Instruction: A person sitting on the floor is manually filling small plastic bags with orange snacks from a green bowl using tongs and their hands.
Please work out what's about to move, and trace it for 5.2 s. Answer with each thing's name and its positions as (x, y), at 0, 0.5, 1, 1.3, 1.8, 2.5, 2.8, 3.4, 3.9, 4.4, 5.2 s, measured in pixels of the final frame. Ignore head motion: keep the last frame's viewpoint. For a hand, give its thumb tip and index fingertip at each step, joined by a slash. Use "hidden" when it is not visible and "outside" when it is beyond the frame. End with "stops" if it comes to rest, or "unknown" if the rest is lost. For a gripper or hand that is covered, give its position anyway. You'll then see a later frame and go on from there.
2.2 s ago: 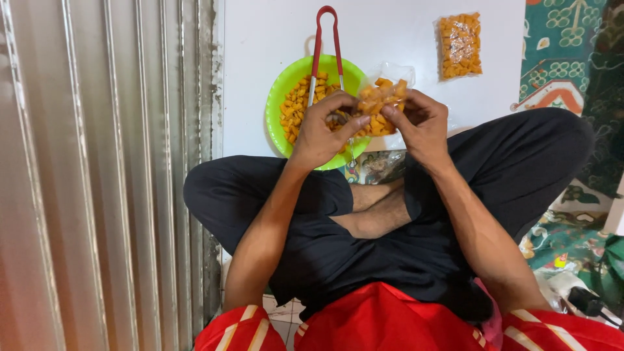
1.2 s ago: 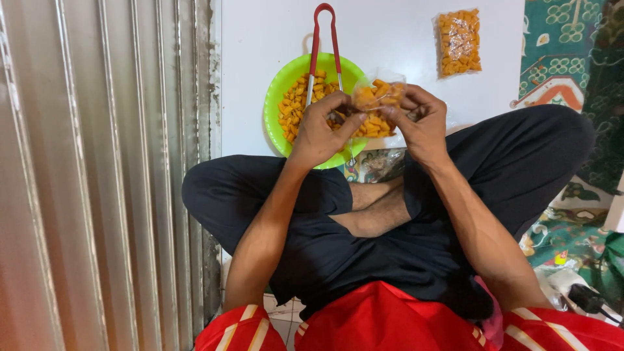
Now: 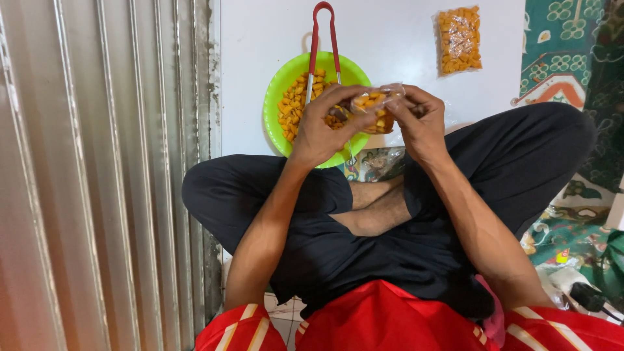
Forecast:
small clear plastic bag of orange snacks: (373, 108) (362, 114) (360, 112) (361, 111) (359, 117) (361, 118) (360, 115) (364, 125) (368, 119) (373, 127) (381, 121)
left hand: (374, 119)/(368, 89) (356, 101)/(357, 95) (349, 95)/(350, 100) (358, 98)/(359, 103) (366, 105)/(358, 108) (363, 114)/(348, 115) (359, 104)/(346, 111) (357, 113)/(354, 112) (356, 104)/(353, 107) (369, 114)/(362, 103) (376, 127)/(370, 113)
right hand: (388, 100)/(387, 89) (374, 112)/(376, 97) (388, 95)/(381, 95) (386, 97)/(382, 89) (368, 109)/(373, 103) (374, 108)/(375, 106) (364, 113)/(366, 102) (381, 107)/(381, 103) (372, 117)/(375, 106) (376, 107)/(381, 103) (386, 99)/(392, 104)

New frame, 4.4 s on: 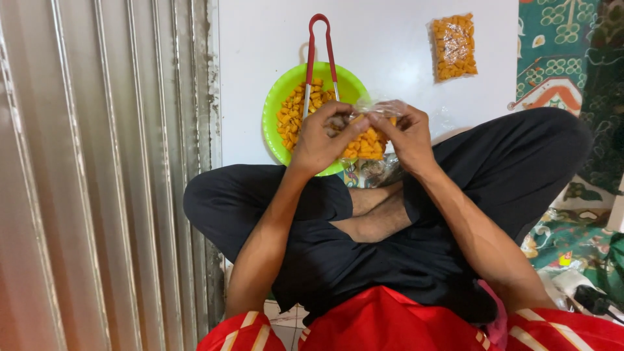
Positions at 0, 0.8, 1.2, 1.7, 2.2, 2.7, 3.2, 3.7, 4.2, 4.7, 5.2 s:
small clear plastic bag of orange snacks: (368, 136) (375, 130) (372, 127) (372, 128) (378, 122) (378, 119) (369, 130) (366, 129) (358, 127) (361, 134) (370, 135)
left hand: (363, 124)/(355, 113) (370, 136)/(365, 122) (363, 122)/(363, 118) (368, 130)/(356, 117) (372, 138)/(359, 129) (369, 138)/(356, 129) (365, 127)/(359, 127) (353, 117)/(351, 113) (350, 118)/(347, 115) (362, 128)/(351, 131) (369, 129)/(354, 133)
right hand: (370, 117)/(375, 112) (378, 110)/(384, 113) (378, 118)/(377, 105) (383, 111)/(382, 111) (392, 107)/(389, 106) (396, 102)/(391, 102) (374, 119)/(374, 118) (371, 124)/(374, 118) (367, 124)/(371, 111) (369, 122)/(370, 117) (374, 127)/(379, 118)

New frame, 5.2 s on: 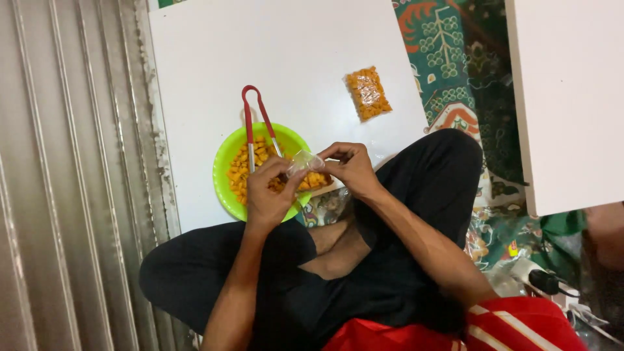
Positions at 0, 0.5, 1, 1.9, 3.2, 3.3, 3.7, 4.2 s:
left hand: (307, 171)/(295, 177) (298, 172)/(293, 174) (297, 165)/(295, 173) (297, 168)/(295, 176) (304, 171)/(295, 183) (291, 167)/(287, 175) (309, 172)/(297, 179) (298, 166)/(296, 174)
right hand: (313, 167)/(316, 158) (311, 166)/(308, 161) (309, 169)/(308, 164) (311, 163)/(310, 164) (306, 167)/(309, 170) (303, 170)/(307, 173) (307, 163)/(312, 165) (307, 166)/(307, 161)

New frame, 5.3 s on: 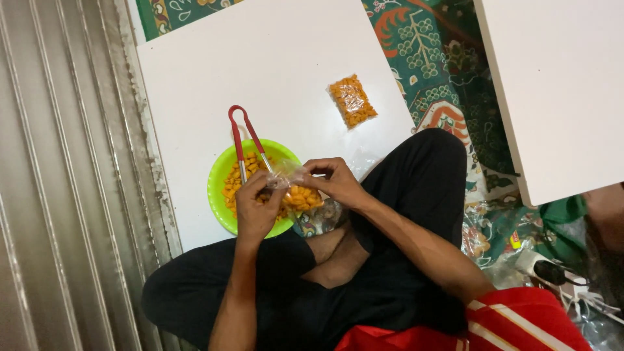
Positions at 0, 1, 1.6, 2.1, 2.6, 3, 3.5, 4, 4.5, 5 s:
left hand: (288, 183)/(284, 190) (293, 185)/(283, 195) (289, 180)/(282, 188) (286, 178)/(282, 183) (290, 178)/(286, 181) (297, 184)/(286, 192) (293, 178)/(287, 186) (293, 182)/(287, 189) (289, 173)/(286, 174) (295, 178)/(286, 184)

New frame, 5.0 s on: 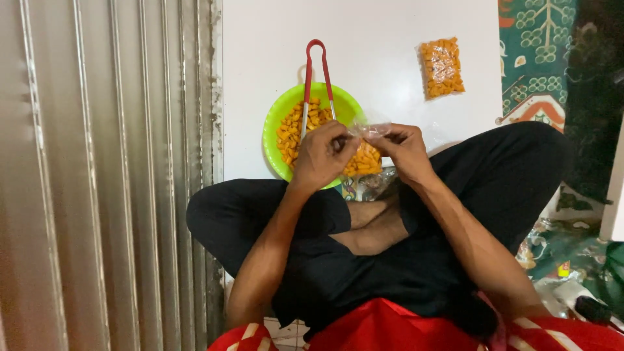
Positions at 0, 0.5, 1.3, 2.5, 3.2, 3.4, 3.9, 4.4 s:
small clear plastic bag of orange snacks: (364, 153) (362, 155) (363, 149) (358, 150) (361, 148) (361, 144) stops

